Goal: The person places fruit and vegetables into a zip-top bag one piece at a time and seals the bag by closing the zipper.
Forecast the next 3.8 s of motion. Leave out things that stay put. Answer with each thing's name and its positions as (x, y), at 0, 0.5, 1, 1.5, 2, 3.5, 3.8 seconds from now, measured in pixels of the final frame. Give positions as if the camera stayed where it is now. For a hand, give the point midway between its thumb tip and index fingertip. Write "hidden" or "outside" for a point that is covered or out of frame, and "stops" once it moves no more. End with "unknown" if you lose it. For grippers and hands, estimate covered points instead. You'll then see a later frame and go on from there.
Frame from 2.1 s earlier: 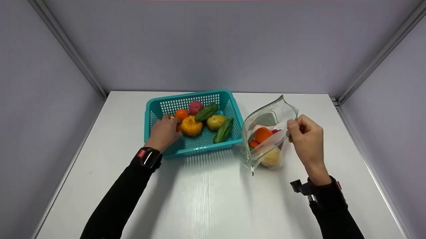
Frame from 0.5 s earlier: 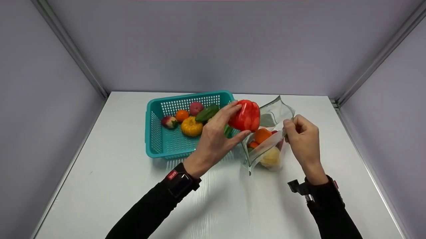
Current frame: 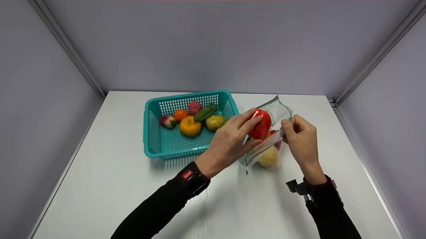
red bell pepper: (260, 124) (255, 138) stops
long green pepper: (224, 128) (224, 128) (224, 128) (224, 128) (225, 127) (223, 117) (216, 105)
left hand: (260, 129) (260, 133) (234, 116) (220, 121) (219, 128) (214, 125) (210, 116)

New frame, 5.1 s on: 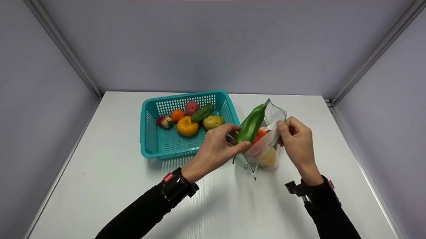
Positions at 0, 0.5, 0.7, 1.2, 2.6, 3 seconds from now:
clear zip-top bag: (264, 139) (265, 138) (265, 138) (263, 134) (276, 135) (271, 134)
red bell pepper: (254, 145) hidden hidden hidden (265, 146) (263, 147)
long green pepper: (251, 124) (262, 124) (260, 126) (253, 136) (273, 156) (270, 156)
left hand: (245, 138) (255, 134) (256, 135) (237, 140) (260, 109) (256, 110)
right hand: (279, 128) (278, 128) (280, 127) (281, 123) (307, 127) (304, 124)

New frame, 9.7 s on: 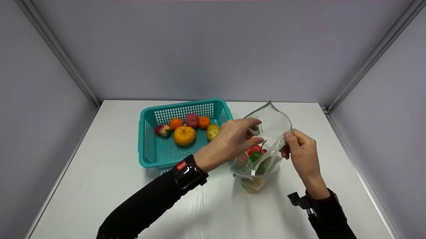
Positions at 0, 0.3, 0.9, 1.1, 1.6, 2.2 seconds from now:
clear zip-top bag: (262, 148) (259, 148) (260, 147) (260, 147) (264, 126) (263, 123)
left hand: (261, 131) (238, 122) (213, 154) (211, 155) (211, 155) (200, 128)
right hand: (284, 140) (286, 139) (287, 139) (286, 138) (286, 115) (284, 111)

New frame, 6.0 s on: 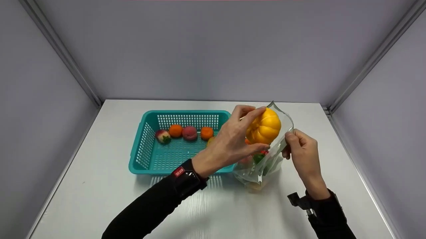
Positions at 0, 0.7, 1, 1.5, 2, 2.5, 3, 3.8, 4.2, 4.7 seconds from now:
small yellow pumpkin: (264, 126) (266, 135) (259, 145) (247, 143) stops
yellow potato: (211, 143) (211, 143) (211, 143) (211, 143) (211, 143) (211, 143) (211, 143) (217, 146) (216, 141) (220, 122)
left hand: (266, 128) (269, 139) (269, 139) (241, 121) (222, 114) (219, 125) (216, 142) (218, 147) (216, 142) (221, 121)

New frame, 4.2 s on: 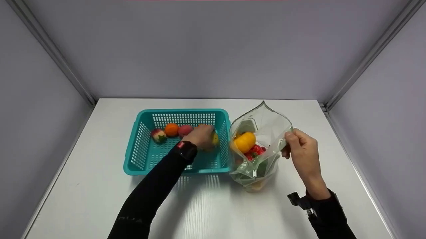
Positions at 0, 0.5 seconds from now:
yellow potato: (212, 141) (217, 121)
left hand: (213, 141) (218, 120)

